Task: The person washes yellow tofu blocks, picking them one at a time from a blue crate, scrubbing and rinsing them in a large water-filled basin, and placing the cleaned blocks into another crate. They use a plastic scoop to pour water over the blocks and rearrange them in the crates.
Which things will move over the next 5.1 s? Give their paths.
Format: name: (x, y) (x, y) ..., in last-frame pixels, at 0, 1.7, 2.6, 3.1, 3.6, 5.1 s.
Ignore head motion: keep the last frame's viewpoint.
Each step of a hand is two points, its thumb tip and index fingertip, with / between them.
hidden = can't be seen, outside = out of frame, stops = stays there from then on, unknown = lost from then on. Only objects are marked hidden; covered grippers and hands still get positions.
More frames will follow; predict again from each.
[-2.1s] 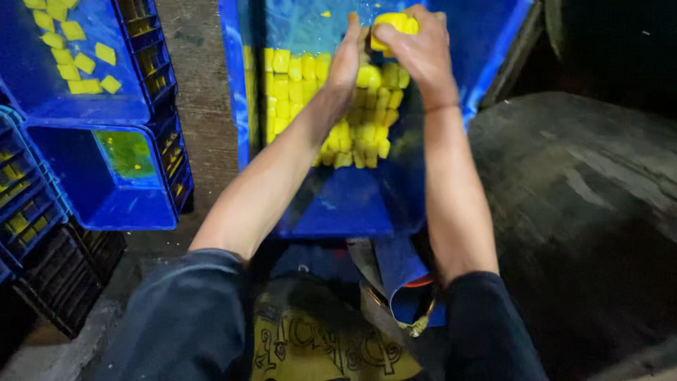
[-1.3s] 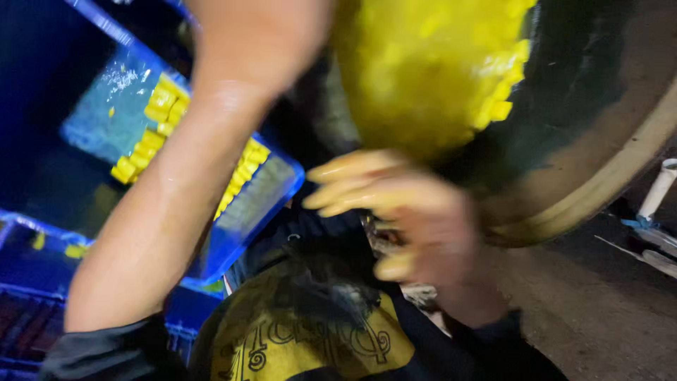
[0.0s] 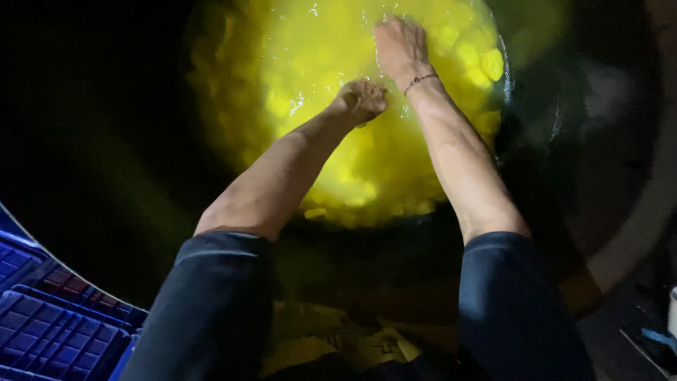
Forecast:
handful of yellow tofu blocks: hidden (49, 169) (119, 185) stops
handful of yellow tofu blocks: hidden (126, 252) (113, 182) hidden hidden hidden
left hand: (373, 106)/(377, 99) outside (118, 210)/(131, 198) (128, 170)/(117, 164) unknown
right hand: (385, 34)/(381, 27) (132, 270)/(122, 237) (102, 197)/(86, 175) (105, 245)/(101, 221) (351, 197)/(362, 184) (333, 82)/(334, 63)

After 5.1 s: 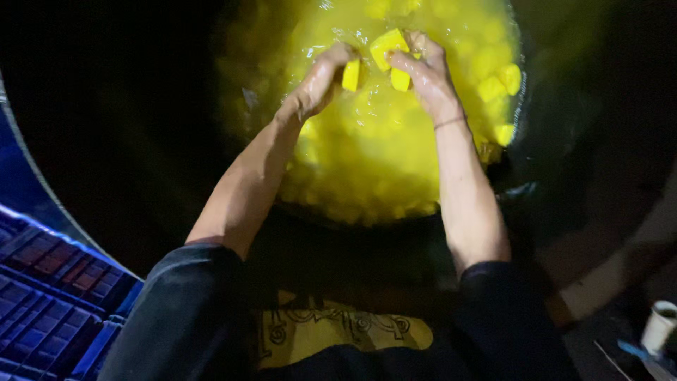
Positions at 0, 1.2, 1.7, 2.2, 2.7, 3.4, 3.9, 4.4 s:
handful of yellow tofu blocks: (389, 55) hidden (101, 221) (83, 121) (100, 128) stops
right hand: (389, 59)/(391, 37) (319, 97)/(315, 78) (102, 267)/(30, 221) (92, 128)/(97, 101) (115, 120)/(120, 92) (382, 180)/(396, 151) (377, 167)/(378, 150) (398, 16)/outside

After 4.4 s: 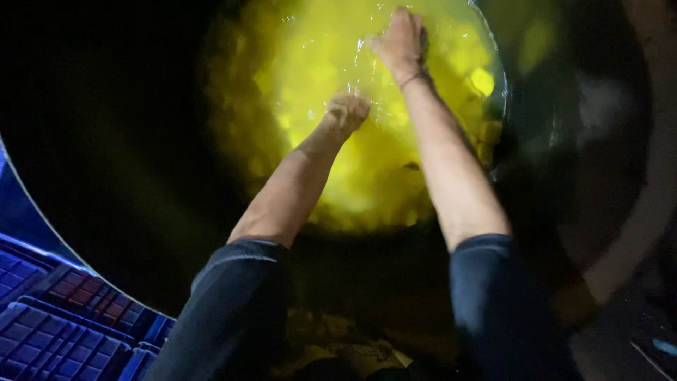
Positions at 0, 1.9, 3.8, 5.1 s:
right hand: (371, 31)/(389, 11) (195, 280)/(178, 249) (249, 325)/(233, 286) (401, 37)/(400, 17)

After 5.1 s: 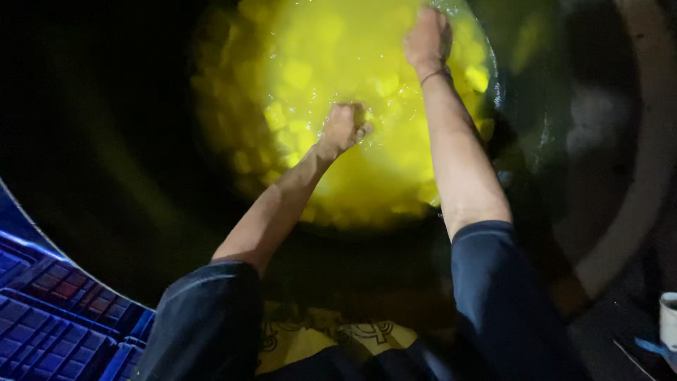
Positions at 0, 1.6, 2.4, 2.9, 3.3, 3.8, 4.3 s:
handful of yellow tofu blocks: hidden hidden (82, 125) (107, 135) stops
handful of yellow tofu blocks: hidden (116, 264) (62, 130) (79, 128) hidden hidden hidden
right hand: (416, 17)/outside (137, 264)/(118, 218) (66, 143)/(69, 119) (96, 151)/(97, 131) (140, 368)/(139, 319) (358, 161)/(362, 148) (352, 125)/(363, 120)

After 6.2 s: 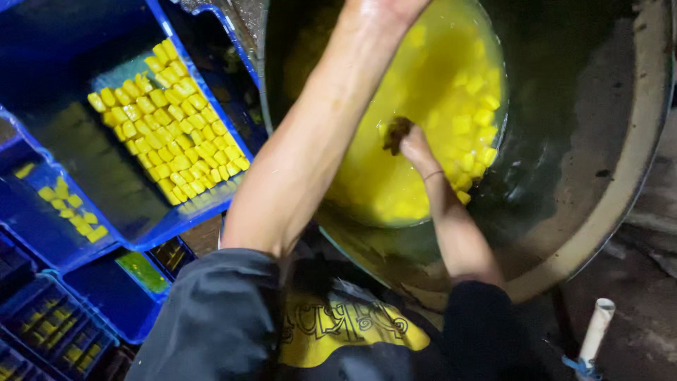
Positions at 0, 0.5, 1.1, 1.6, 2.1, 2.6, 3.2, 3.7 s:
handful of yellow tofu blocks: hidden (205, 58) (99, 59) (110, 82) stops
right hand: (388, 123)/(389, 117) (162, 133)/(131, 55) (58, 67)/(83, 61) (71, 63)/(89, 42) (401, 157)/(402, 149) (338, 166)/(343, 157) (413, 77)/(423, 67) (409, 72)/(412, 62)

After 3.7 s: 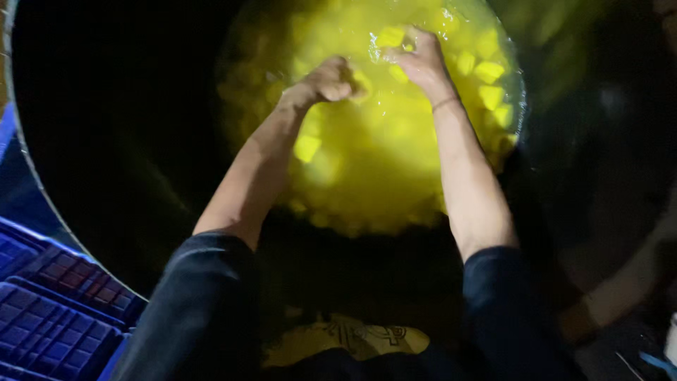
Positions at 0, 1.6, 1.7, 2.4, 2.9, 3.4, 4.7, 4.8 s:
handful of yellow tofu blocks: (359, 84) (169, 100) (163, 101) (129, 108) (153, 108) hidden hidden hidden
handful of yellow tofu blocks: hidden (247, 202) (220, 228) (84, 126) (97, 121) hidden hidden hidden
right hand: (384, 46)/(385, 30) (239, 227)/(226, 184) (210, 256)/(197, 210) (65, 147)/(77, 116) (130, 179)/(133, 148) (263, 343)/(269, 299) (403, 81)/(399, 71) (403, 81)/(400, 75)

